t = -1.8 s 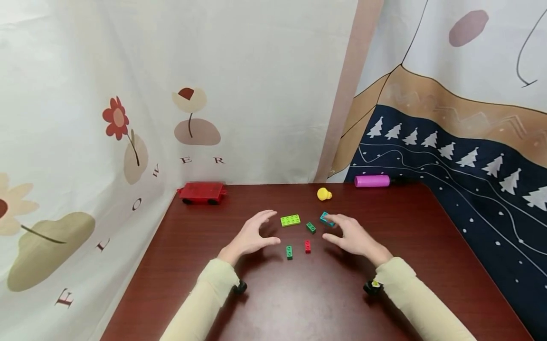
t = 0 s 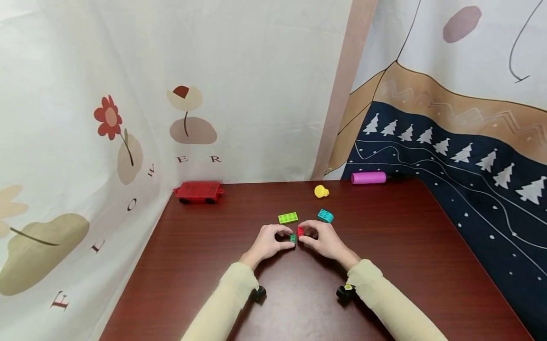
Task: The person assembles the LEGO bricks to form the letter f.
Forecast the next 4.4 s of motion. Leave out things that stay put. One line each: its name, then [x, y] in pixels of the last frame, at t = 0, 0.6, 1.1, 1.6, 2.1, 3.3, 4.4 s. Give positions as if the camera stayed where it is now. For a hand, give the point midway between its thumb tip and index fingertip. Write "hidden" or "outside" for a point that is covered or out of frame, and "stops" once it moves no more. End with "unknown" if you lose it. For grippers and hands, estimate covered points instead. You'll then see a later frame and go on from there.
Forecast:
right hand: [291, 234] [285, 235] [284, 235] [284, 234] [283, 235] [289, 222] [282, 217]

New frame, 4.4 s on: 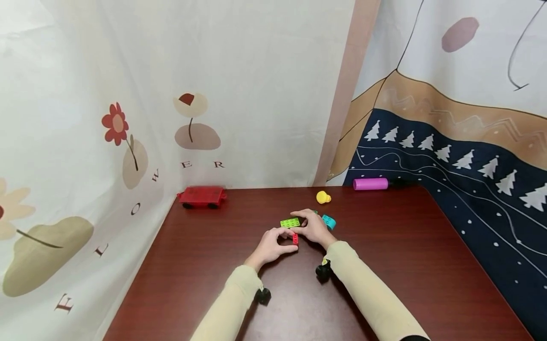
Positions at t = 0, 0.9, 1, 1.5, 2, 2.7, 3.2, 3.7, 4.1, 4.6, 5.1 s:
lime green LEGO plate: [290, 224] [294, 219] [294, 219] [303, 219] [305, 225] [302, 233] [298, 236] stops
right hand: [284, 222] [287, 220] [287, 219] [292, 218] [294, 225] [291, 234] [286, 237] stops

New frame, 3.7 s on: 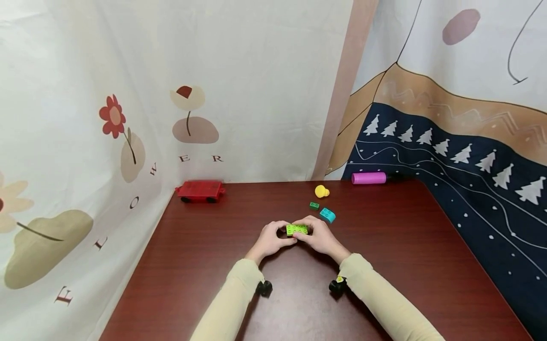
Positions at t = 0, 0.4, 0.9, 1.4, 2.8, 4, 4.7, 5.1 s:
right hand: [285, 230] [285, 231] [285, 232] [284, 231] [305, 212] [300, 207] [298, 213] [302, 209]

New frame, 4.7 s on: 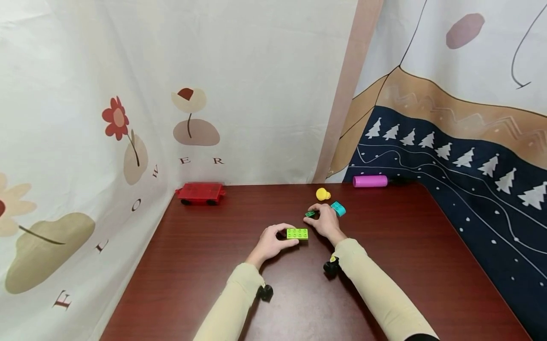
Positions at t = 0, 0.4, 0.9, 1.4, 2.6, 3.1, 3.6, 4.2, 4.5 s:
green LEGO brick: [310, 214] [313, 213] [313, 214] [307, 219] [296, 229] stops
right hand: [299, 215] [303, 212] [304, 214] [298, 219] [286, 230] [286, 231] [285, 231] [285, 231] [295, 220]

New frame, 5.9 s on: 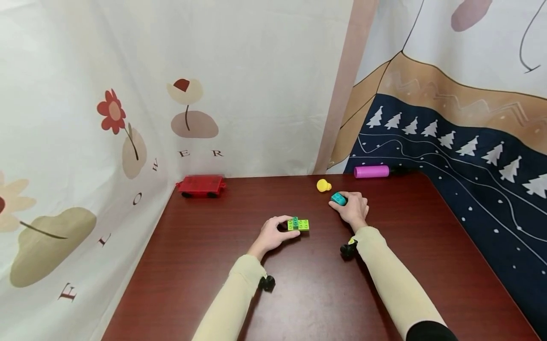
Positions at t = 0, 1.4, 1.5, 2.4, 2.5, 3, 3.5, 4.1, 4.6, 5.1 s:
turquoise LEGO brick: [339, 199] [330, 198] [327, 199] [306, 212] [305, 213] [301, 217] stops
right hand: [327, 198] [318, 195] [314, 197] [293, 212] [291, 214] [287, 218] stops

